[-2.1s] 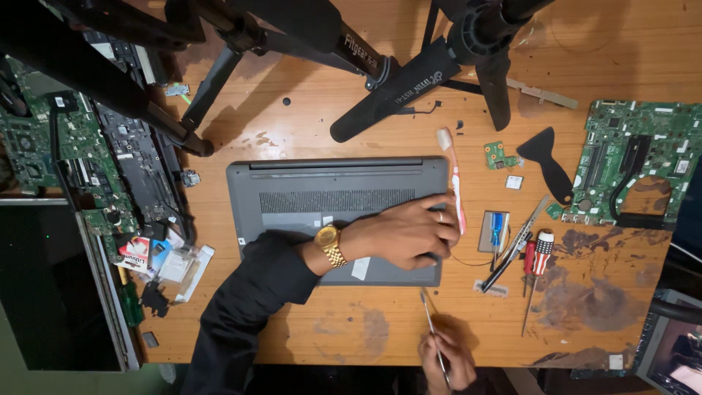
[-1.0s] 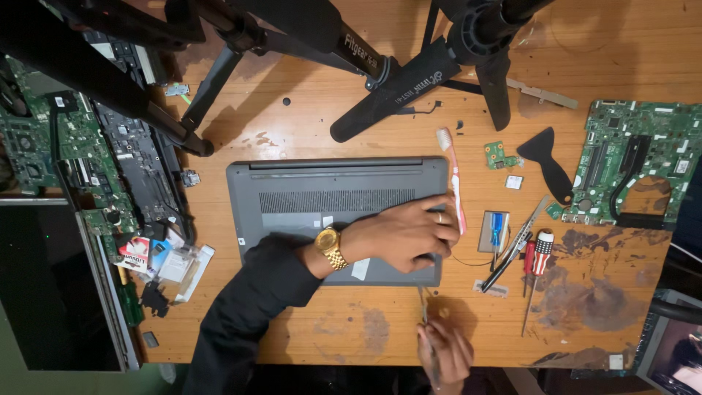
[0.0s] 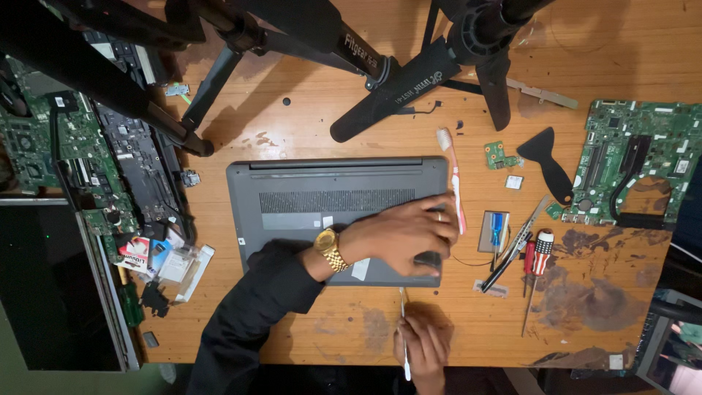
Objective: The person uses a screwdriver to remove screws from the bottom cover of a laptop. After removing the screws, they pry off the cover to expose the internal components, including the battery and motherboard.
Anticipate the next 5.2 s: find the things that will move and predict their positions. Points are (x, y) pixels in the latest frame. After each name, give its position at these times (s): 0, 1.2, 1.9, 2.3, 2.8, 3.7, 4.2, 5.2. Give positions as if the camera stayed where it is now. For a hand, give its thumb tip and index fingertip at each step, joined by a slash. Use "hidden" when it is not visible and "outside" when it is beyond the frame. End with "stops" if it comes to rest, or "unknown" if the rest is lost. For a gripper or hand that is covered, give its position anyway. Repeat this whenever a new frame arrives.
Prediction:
thin metal pry tool: (405, 332) (400, 334) (376, 332) (335, 332) (341, 335) (492, 259) stops
gray laptop bottom cover: (338, 222) (338, 222) (338, 222) (338, 222) (338, 222) (338, 225) (337, 226) (338, 346)
left hand: (432, 277)/(433, 263) (346, 234)/(348, 195) (349, 252)/(364, 197) (345, 252)/(362, 198) (343, 238)/(353, 197) (333, 192)/(316, 163) (326, 182)/(298, 167) (177, 245)/(262, 188)
right hand: (399, 323)/(402, 318) (395, 326)/(401, 323) (375, 337)/(375, 330) (332, 329)/(335, 323) (334, 342)/(339, 331) (364, 186)/(389, 162) (361, 184)/(391, 166) (442, 298)/(490, 298)

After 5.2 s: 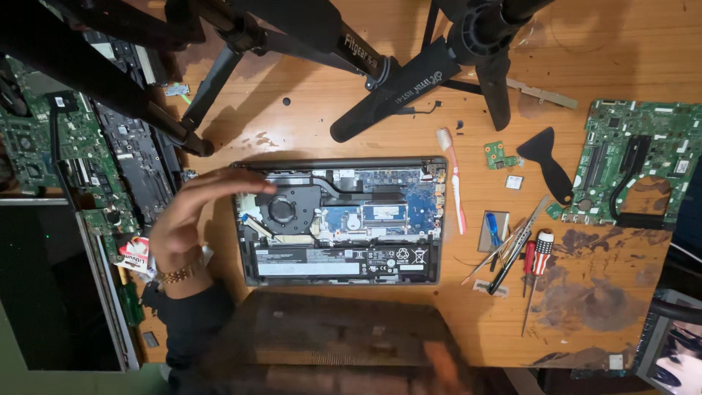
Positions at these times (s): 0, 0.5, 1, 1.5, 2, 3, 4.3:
gray laptop bottom cover: (338, 346) (444, 342) (507, 340) (562, 302) (562, 291) stops
left hand: (176, 245)/(262, 187) (295, 188)/(288, 154) (304, 183)/(296, 158) (304, 181)/(297, 159) (304, 185)/(296, 160) (343, 260)/(347, 234) (327, 236)/(332, 219)

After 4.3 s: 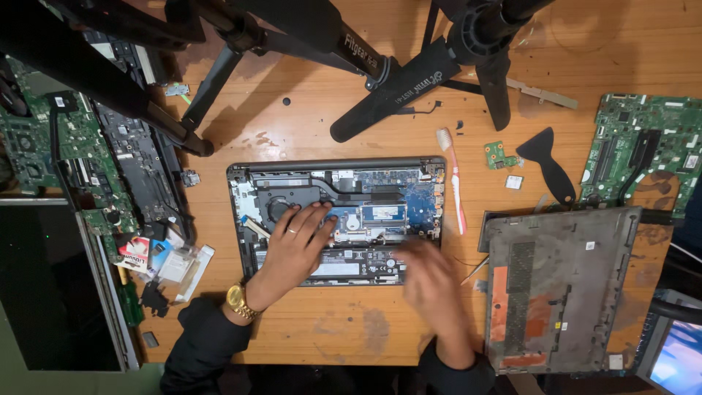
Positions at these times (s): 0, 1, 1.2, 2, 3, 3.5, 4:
right hand: (413, 262)/(401, 251) (344, 280)/(361, 261) (342, 279)/(360, 260) (356, 267)/(366, 265) (377, 245)/(384, 237) (436, 235)/(443, 221) (433, 235)/(437, 220)

